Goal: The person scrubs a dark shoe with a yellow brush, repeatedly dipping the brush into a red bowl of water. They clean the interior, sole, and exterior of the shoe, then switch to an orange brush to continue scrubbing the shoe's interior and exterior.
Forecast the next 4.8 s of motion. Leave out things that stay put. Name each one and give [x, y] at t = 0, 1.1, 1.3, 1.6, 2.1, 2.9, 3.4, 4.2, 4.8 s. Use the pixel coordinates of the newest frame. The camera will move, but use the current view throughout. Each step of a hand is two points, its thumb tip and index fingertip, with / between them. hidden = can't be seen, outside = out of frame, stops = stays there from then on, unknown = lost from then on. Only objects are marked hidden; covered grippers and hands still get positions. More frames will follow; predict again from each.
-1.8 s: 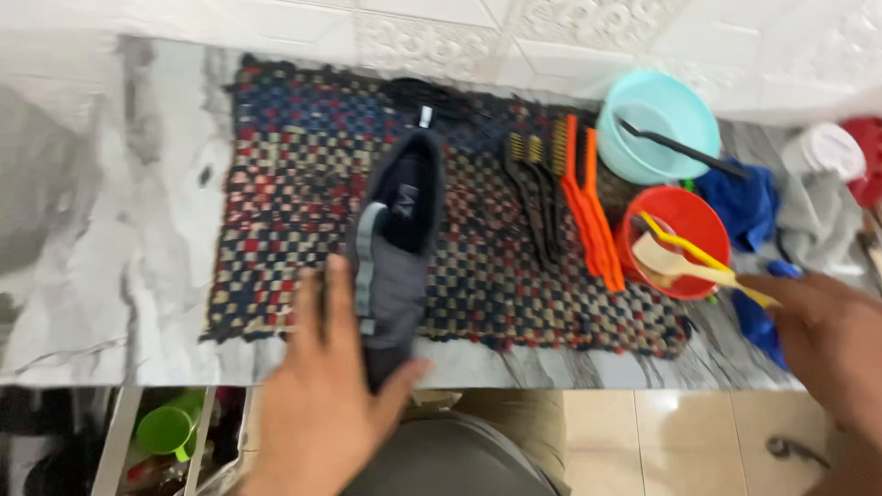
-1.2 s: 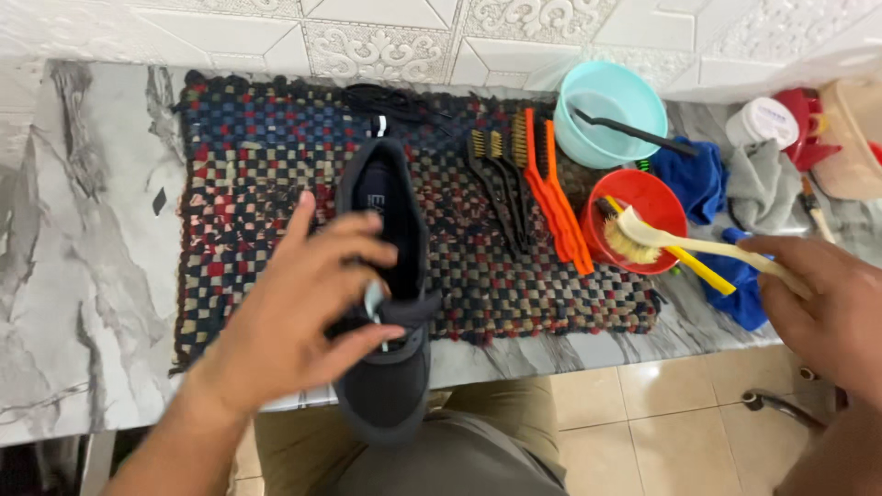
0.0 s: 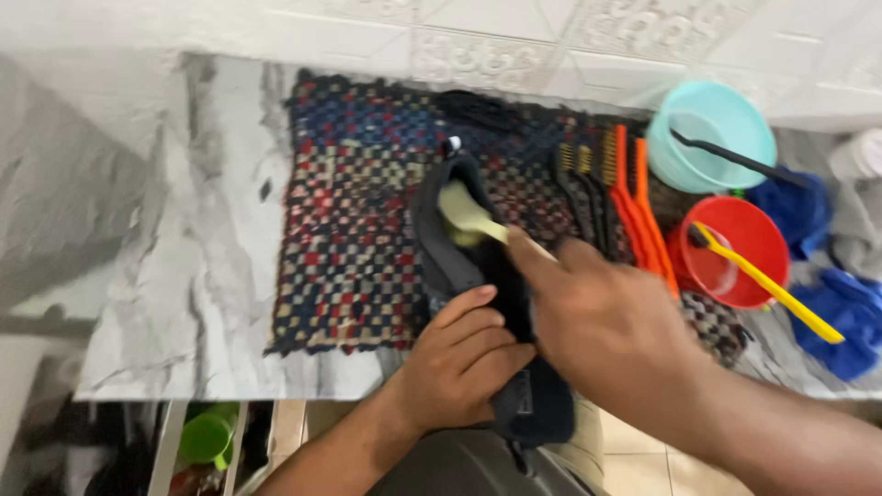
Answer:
dark navy sneaker: [485, 289] [494, 295] [493, 290] [490, 306] [484, 300] [495, 298] [493, 299] [514, 308] [514, 323]
pale yellow scrub brush: [496, 230] [487, 258] [492, 260] [511, 296] [481, 247] [515, 298] [477, 230] [503, 234] [782, 274]
left hand: [514, 372]/[532, 358] [511, 376]/[526, 365] [517, 381]/[522, 372] [513, 376]/[524, 370] [507, 384]/[518, 370] [512, 376]/[524, 366] [515, 378]/[524, 369] [534, 394]/[538, 381] [501, 374]/[510, 346]
right hand: [547, 309]/[511, 250] [547, 349]/[507, 283] [539, 342]/[508, 279] [554, 362]/[527, 288] [538, 327]/[501, 262] [560, 368]/[521, 301] [535, 293]/[499, 242] [567, 305]/[525, 250] [872, 339]/[835, 281]

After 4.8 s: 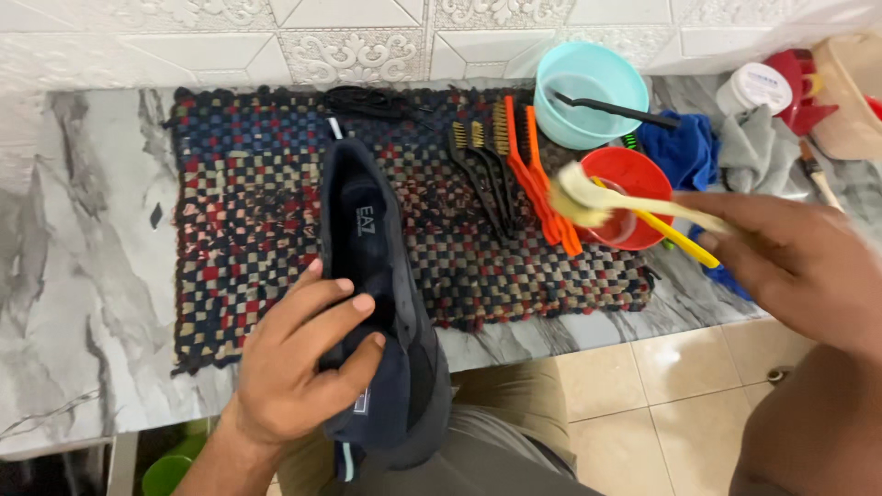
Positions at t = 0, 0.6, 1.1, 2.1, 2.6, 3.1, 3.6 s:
dark navy sneaker: [379, 296] [362, 250] [361, 254] [252, 251] [267, 252] [273, 249] [275, 256]
pale yellow scrub brush: [637, 204] [665, 230] [619, 161] [382, 207] [390, 203] [399, 234] [391, 286]
left hand: [377, 347]/[373, 318] [387, 414]/[386, 309] [338, 253]/[301, 201] [306, 247]/[312, 227] [329, 265]/[330, 267] [325, 267]/[335, 271] [315, 269]/[331, 269]
right hand: [715, 248]/[680, 201] [719, 273]/[694, 232] [701, 211]/[685, 174] [433, 225]/[396, 213] [437, 233]/[406, 215] [450, 259]/[412, 235] [459, 302]/[407, 284]

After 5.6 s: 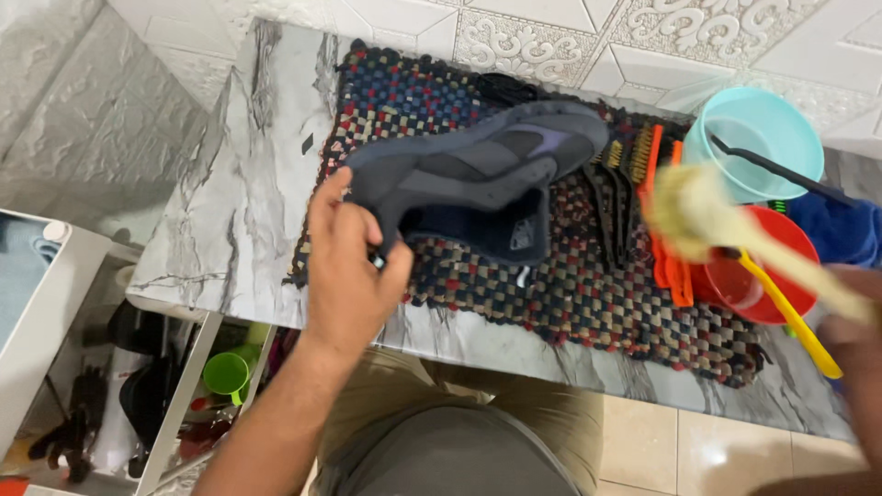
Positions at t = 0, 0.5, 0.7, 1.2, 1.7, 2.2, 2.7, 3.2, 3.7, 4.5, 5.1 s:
dark navy sneaker: [471, 179] [473, 204] [467, 199] [474, 199] [474, 195] [487, 210] [497, 189] [504, 190] [503, 186] [492, 195] [445, 173]
pale yellow scrub brush: [751, 245] [478, 265] [499, 253] [555, 233] [488, 264] [487, 289] [482, 275] [492, 280] [562, 242] [558, 232] [640, 267]
left hand: [394, 251]/[374, 252] [432, 289]/[409, 302] [432, 290]/[412, 306] [434, 293]/[414, 308] [428, 284]/[405, 299] [429, 339]/[446, 239] [432, 293]/[453, 227] [437, 316]/[452, 218] [459, 282]/[456, 215] [468, 235]/[503, 202] [377, 248]/[415, 141]
right hand: [834, 325]/[823, 282] [530, 317]/[497, 271] [549, 290]/[523, 257] [596, 268]/[572, 232] [537, 307]/[519, 281] [517, 325]/[497, 299] [511, 315]/[486, 279] [532, 321]/[505, 288] [579, 291]/[568, 256] [580, 290]/[541, 233] [706, 361]/[686, 312]

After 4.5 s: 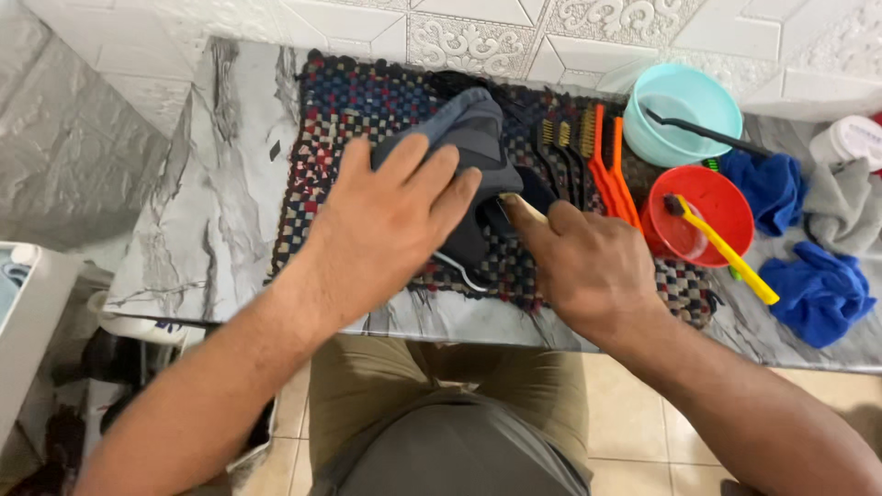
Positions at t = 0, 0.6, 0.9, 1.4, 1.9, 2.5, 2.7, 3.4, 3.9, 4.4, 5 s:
dark navy sneaker: [462, 172] [418, 154] [435, 179] [456, 186] [433, 165] [423, 167] [403, 171] [451, 166] [447, 167] [440, 161] [498, 169]
pale yellow scrub brush: [524, 207] [596, 224] [520, 217] [540, 226] [539, 211] [511, 195] [557, 219] [463, 252] [475, 175] [451, 206] [497, 267]
left hand: [444, 211]/[471, 176] [364, 228]/[389, 127] [398, 239]/[439, 148] [414, 247]/[448, 154] [381, 237]/[418, 134] [374, 254]/[414, 144] [369, 247]/[373, 154] [432, 254]/[410, 201] [449, 263]/[398, 192] [447, 257]/[392, 191] [443, 259]/[452, 227]
right hand: [550, 257]/[509, 208] [661, 295]/[639, 256] [559, 262]/[555, 229] [596, 294]/[563, 246] [601, 268]/[581, 234] [559, 234]/[543, 203] [628, 271]/[601, 236] [507, 312]/[476, 276] [509, 216]/[493, 189] [493, 256]/[460, 222] [542, 289]/[497, 270]

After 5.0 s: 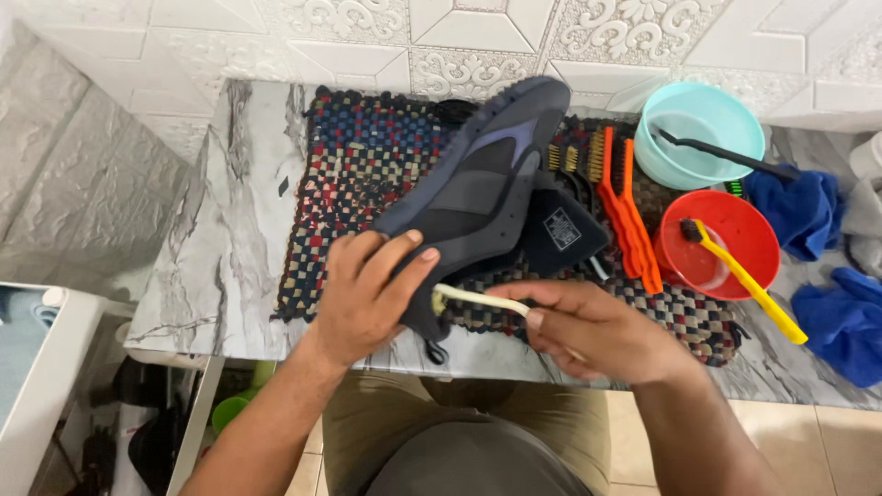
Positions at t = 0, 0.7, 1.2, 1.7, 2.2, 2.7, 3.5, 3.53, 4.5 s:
dark navy sneaker: [482, 200] [434, 202] [437, 206] [434, 211] [417, 208] [415, 204] [420, 217] stops
pale yellow scrub brush: [485, 299] [726, 150] [729, 156] [823, 83] [759, 135] [477, 222] [409, 208] [423, 233] [440, 212]
left hand: [425, 295]/[434, 263] [451, 302]/[401, 238] [434, 185]/[397, 92] [442, 130]/[435, 146] [401, 110]/[405, 136] [403, 115]/[404, 121] [387, 190]/[415, 145] [392, 189]/[418, 157] [410, 167]/[436, 184]
right hand: [531, 324]/[487, 301] [781, 171]/[768, 155] [786, 175]/[762, 160] outside [812, 180]/[808, 146] [562, 303]/[527, 257] [463, 257]/[423, 221] [475, 276]/[437, 235] [497, 269]/[458, 218]

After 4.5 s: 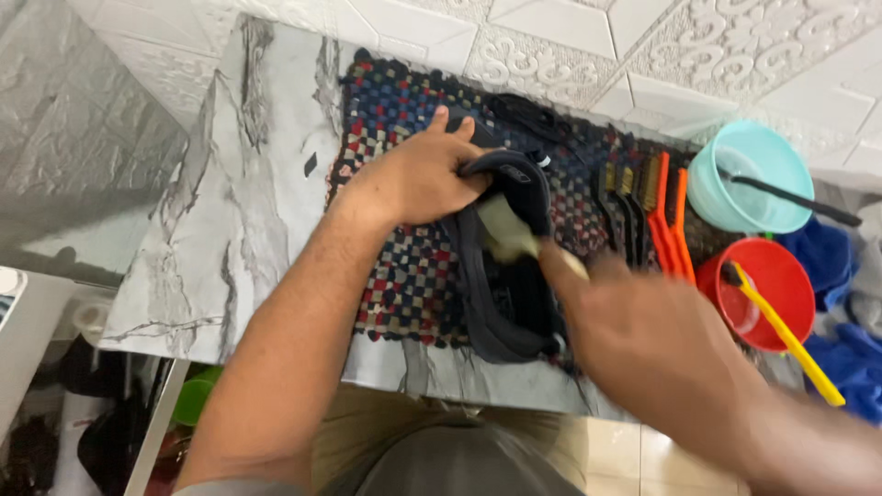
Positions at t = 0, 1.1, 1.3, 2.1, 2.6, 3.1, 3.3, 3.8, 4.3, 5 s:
dark navy sneaker: [499, 245] [502, 248] [489, 252] [505, 257] [511, 266] [579, 278] [610, 251] [572, 285] [532, 259] [533, 231]
pale yellow scrub brush: [526, 242] [521, 238] [502, 213] [533, 273] [544, 311] [579, 311] [571, 301] [551, 274] [554, 300] [586, 305]
left hand: [492, 182]/[511, 202] [477, 208]/[510, 170] [463, 195]/[494, 150] [492, 191]/[479, 132] [508, 229]/[471, 112] [646, 303]/[613, 266] [674, 312]/[644, 269] [583, 244]/[564, 214] [529, 155]/[513, 136] [512, 150]/[476, 161]
right hand: [595, 320]/[544, 250] [585, 306]/[544, 251] [548, 254]/[525, 251] [605, 311]/[550, 274] [618, 375]/[571, 331] [639, 379]/[621, 343] [610, 337]/[603, 301] [599, 349]/[576, 295] [616, 370]/[585, 316] [632, 356]/[614, 323]

